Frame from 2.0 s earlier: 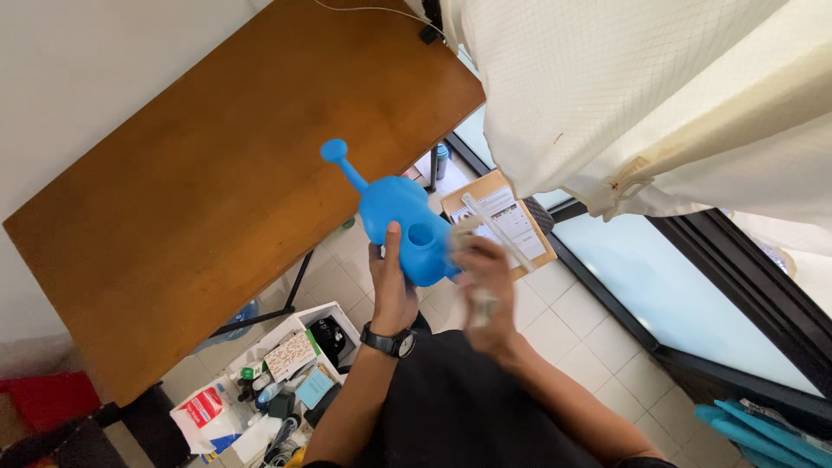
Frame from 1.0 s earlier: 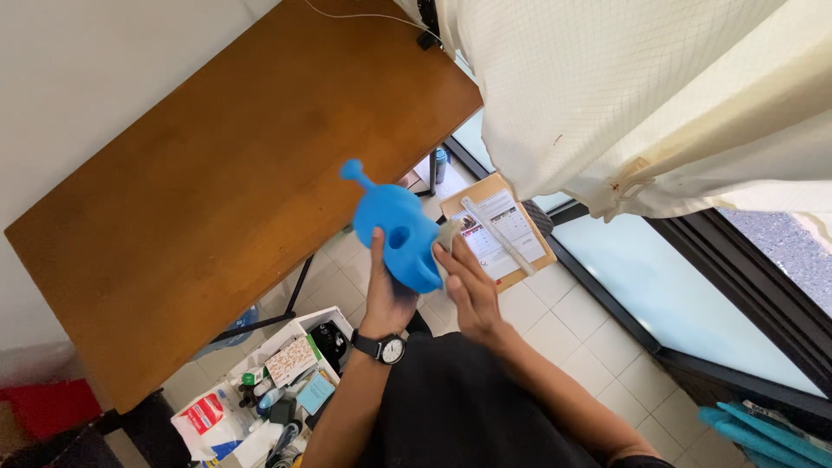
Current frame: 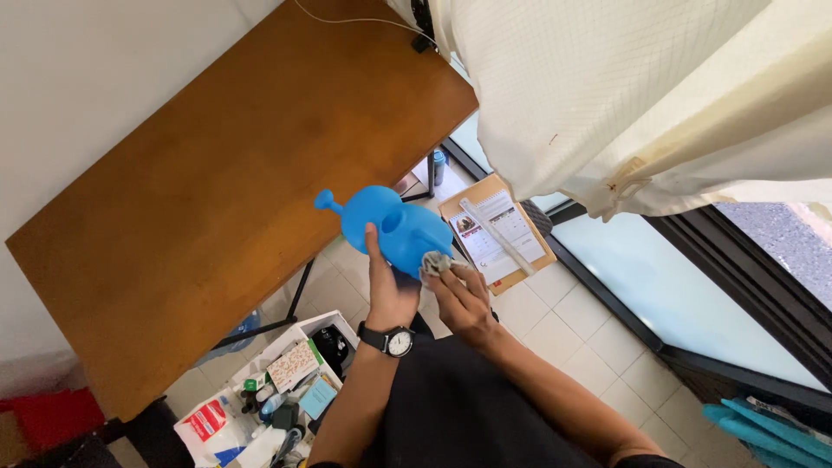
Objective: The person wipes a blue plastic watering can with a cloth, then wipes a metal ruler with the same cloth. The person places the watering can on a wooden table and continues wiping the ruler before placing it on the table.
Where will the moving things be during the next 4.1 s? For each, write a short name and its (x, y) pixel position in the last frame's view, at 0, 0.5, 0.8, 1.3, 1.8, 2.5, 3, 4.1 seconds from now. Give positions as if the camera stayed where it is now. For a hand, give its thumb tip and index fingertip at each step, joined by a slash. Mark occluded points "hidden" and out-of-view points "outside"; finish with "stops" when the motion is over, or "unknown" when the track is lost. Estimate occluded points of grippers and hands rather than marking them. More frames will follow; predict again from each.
blue elephant watering can: (395, 231) (385, 234) (409, 245) (412, 252) (424, 255) (405, 265) (415, 277) (433, 300)
light grey cloth: (437, 265) (458, 267) (455, 239) (449, 234) (463, 236) (446, 252) (450, 242) (465, 204)
left hand: (370, 221)/(397, 221) (349, 227)/(386, 218) (379, 249)/(408, 228) (397, 261)/(403, 238) (409, 272)/(399, 237) (384, 261)/(375, 242) (411, 293)/(385, 246) (444, 327)/(414, 269)
right hand: (429, 279)/(424, 280) (471, 265)/(466, 250) (463, 238)/(452, 211) (459, 242)/(447, 218) (465, 243)/(457, 215) (448, 264)/(440, 241) (448, 250)/(444, 238) (470, 212)/(461, 197)

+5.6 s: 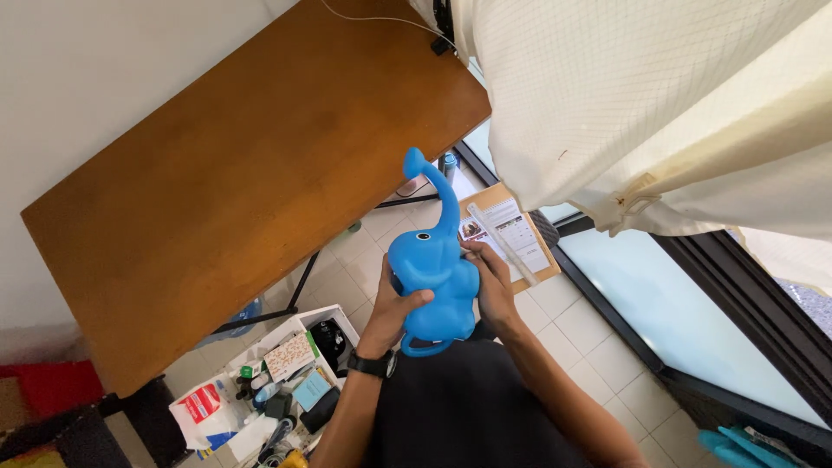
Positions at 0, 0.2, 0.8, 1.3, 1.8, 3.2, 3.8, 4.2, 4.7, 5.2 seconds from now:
blue elephant watering can: (434, 278) (416, 264) (428, 257) (427, 264) (411, 256) (417, 237) (435, 264) (421, 264) (407, 271) (410, 273)
light grey cloth: (465, 247) (464, 268) hidden hidden (453, 257) (485, 279) (450, 262) (486, 234) (429, 261) (446, 274)
left hand: (434, 294)/(407, 246) (414, 264)/(382, 235) (416, 247)/(399, 229) (406, 249)/(396, 230) (401, 231)/(398, 232) (390, 229)/(397, 225) (423, 265)/(413, 244) (398, 263)/(402, 247) (406, 288)/(398, 248) (433, 325)/(389, 249)
right hand: (469, 254)/(458, 243) (461, 274)/(456, 262) (463, 267)/(463, 247) (476, 234)/(470, 247) (443, 287)/(444, 258) (476, 283)/(466, 270) (466, 259)/(452, 255) (486, 241)/(491, 239) (427, 280)/(430, 278) (467, 266)/(471, 244)

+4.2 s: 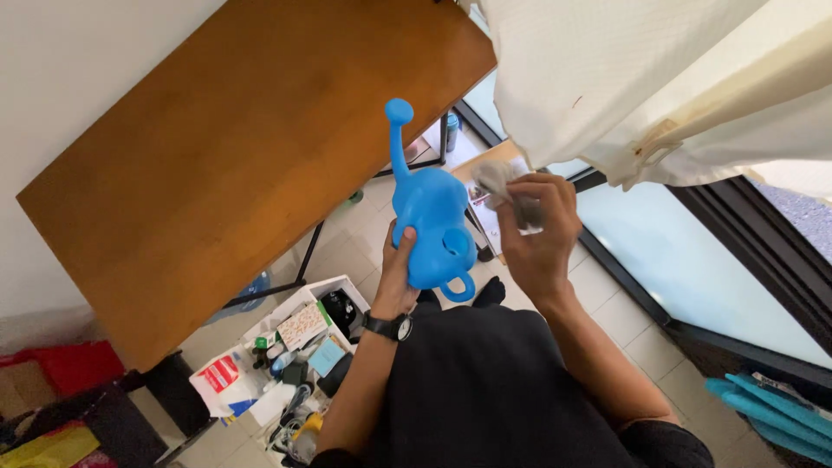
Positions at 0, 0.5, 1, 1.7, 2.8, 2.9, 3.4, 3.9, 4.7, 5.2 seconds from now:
blue elephant watering can: (433, 226) (419, 233) (422, 235) (427, 242) (450, 260) (452, 265) (459, 280) (459, 282) (463, 286) (467, 281)
light grey cloth: (502, 189) (443, 220) (460, 233) (470, 242) (458, 176) (450, 187) (469, 164) (483, 161) (500, 171) (461, 208)
left hand: (409, 225)/(412, 209) (420, 250)/(408, 210) (449, 285)/(399, 211) (461, 295)/(417, 221) (425, 283)/(436, 213) (431, 287)/(439, 216) (428, 286)/(452, 237) (438, 292)/(454, 239) (439, 304)/(458, 250) (450, 305)/(461, 248)
right hand: (502, 196)/(508, 193) (442, 239)/(445, 237) (483, 223)/(486, 200) (478, 241)/(458, 208) (452, 189)/(448, 155) (446, 198)/(441, 172) (481, 164)/(494, 132) (502, 158)/(487, 143) (544, 154)/(520, 148) (502, 165)/(465, 191)

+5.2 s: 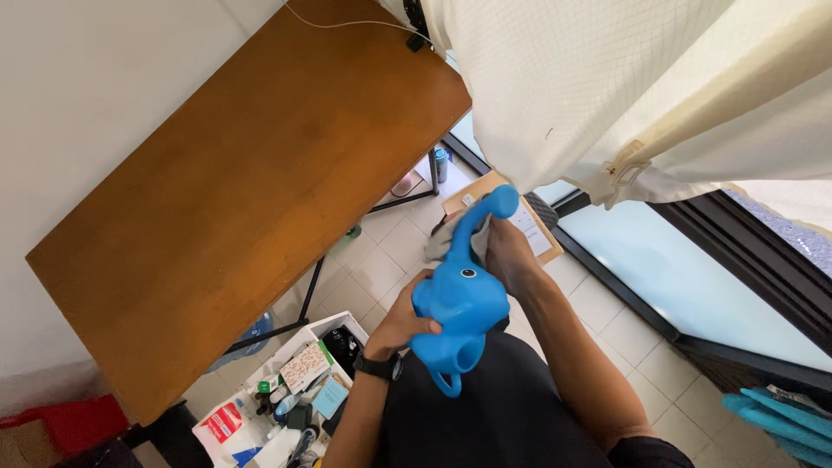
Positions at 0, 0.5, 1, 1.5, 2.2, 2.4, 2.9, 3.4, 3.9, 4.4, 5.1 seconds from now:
blue elephant watering can: (459, 309) (453, 295) (445, 278) (409, 254) (413, 267) (418, 259) (394, 252) (392, 246) (408, 237) (404, 251) (433, 279)
light grey cloth: (445, 241) (467, 233) (481, 223) (445, 260) (455, 236) (459, 236) (450, 255) (433, 273) (410, 283) (443, 297) (462, 230)
left hand: (443, 335)/(451, 278) (432, 320)/(422, 239) (440, 300)/(425, 241) (393, 268)/(404, 239) (372, 271)/(413, 253) (382, 259)/(383, 229) (388, 252)/(367, 235) (357, 241)/(397, 237) (388, 232)/(413, 234) (380, 239)/(393, 231) (430, 290)/(407, 250)
right hand: (480, 198)/(448, 224) (467, 215)/(449, 227) (473, 223)/(463, 232) (447, 277)/(430, 256) (452, 241)/(451, 222) (458, 248)/(448, 226) (447, 265)/(438, 282) (439, 299)/(415, 281) (405, 322)/(396, 296) (447, 299)/(443, 307) (457, 223)/(456, 230)

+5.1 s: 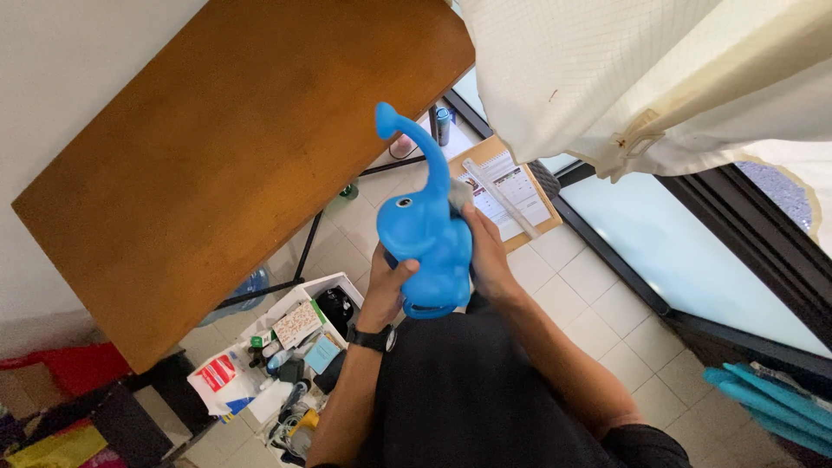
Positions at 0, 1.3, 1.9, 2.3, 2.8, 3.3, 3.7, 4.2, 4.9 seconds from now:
blue elephant watering can: (425, 247) (307, 196) (306, 151) (255, 129) (222, 143) (159, 113) (149, 98) (140, 95) (139, 99)
light grey cloth: (460, 196) (377, 146) (362, 143) (344, 148) (356, 139) stops
left hand: (421, 258)/(400, 215) (289, 176)/(258, 186) (288, 142)/(251, 125) (240, 150)/(214, 162) (173, 140)/(192, 149) (103, 101)/(125, 115) (90, 88)/(105, 99) (70, 81)/(91, 95) (142, 163)/(157, 170)
right hand: (452, 189)/(451, 197) (350, 147)/(357, 139) (295, 88)/(295, 85) (275, 104)/(277, 93) (248, 169)/(228, 149) (134, 108)/(158, 101) (123, 95)/(146, 90) (109, 88)/(142, 88) (168, 121)/(188, 124)

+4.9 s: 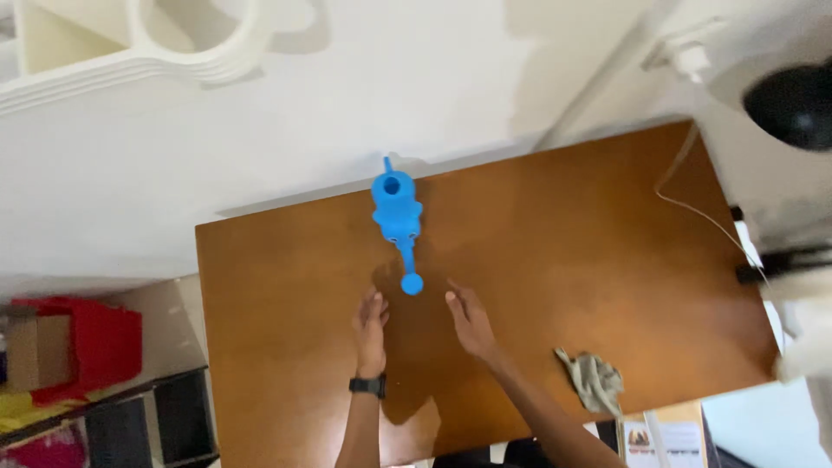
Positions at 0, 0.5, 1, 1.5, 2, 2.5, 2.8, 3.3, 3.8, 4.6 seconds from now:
light grey cloth: (594, 381) (594, 381) (594, 381) (594, 381) (594, 381) (594, 381) (594, 381) (597, 372) (549, 398) (566, 338)
metal ruler: (651, 455) (651, 455) (651, 455) (647, 455) (635, 444) outside outside (538, 414) (561, 414) (619, 410)
left hand: (379, 293)/(374, 289) (534, 438)/(525, 424) outside outside/(638, 458) outside/(634, 458) outside outside (543, 415)/(522, 390) (534, 372)/(545, 376) (582, 366)/(587, 370)
right hand: (449, 290)/(448, 280) outside outside outside/(674, 463) (644, 467)/(657, 465) outside outside (586, 391)/(587, 364) (551, 407)/(550, 396) (571, 337)/(569, 321)

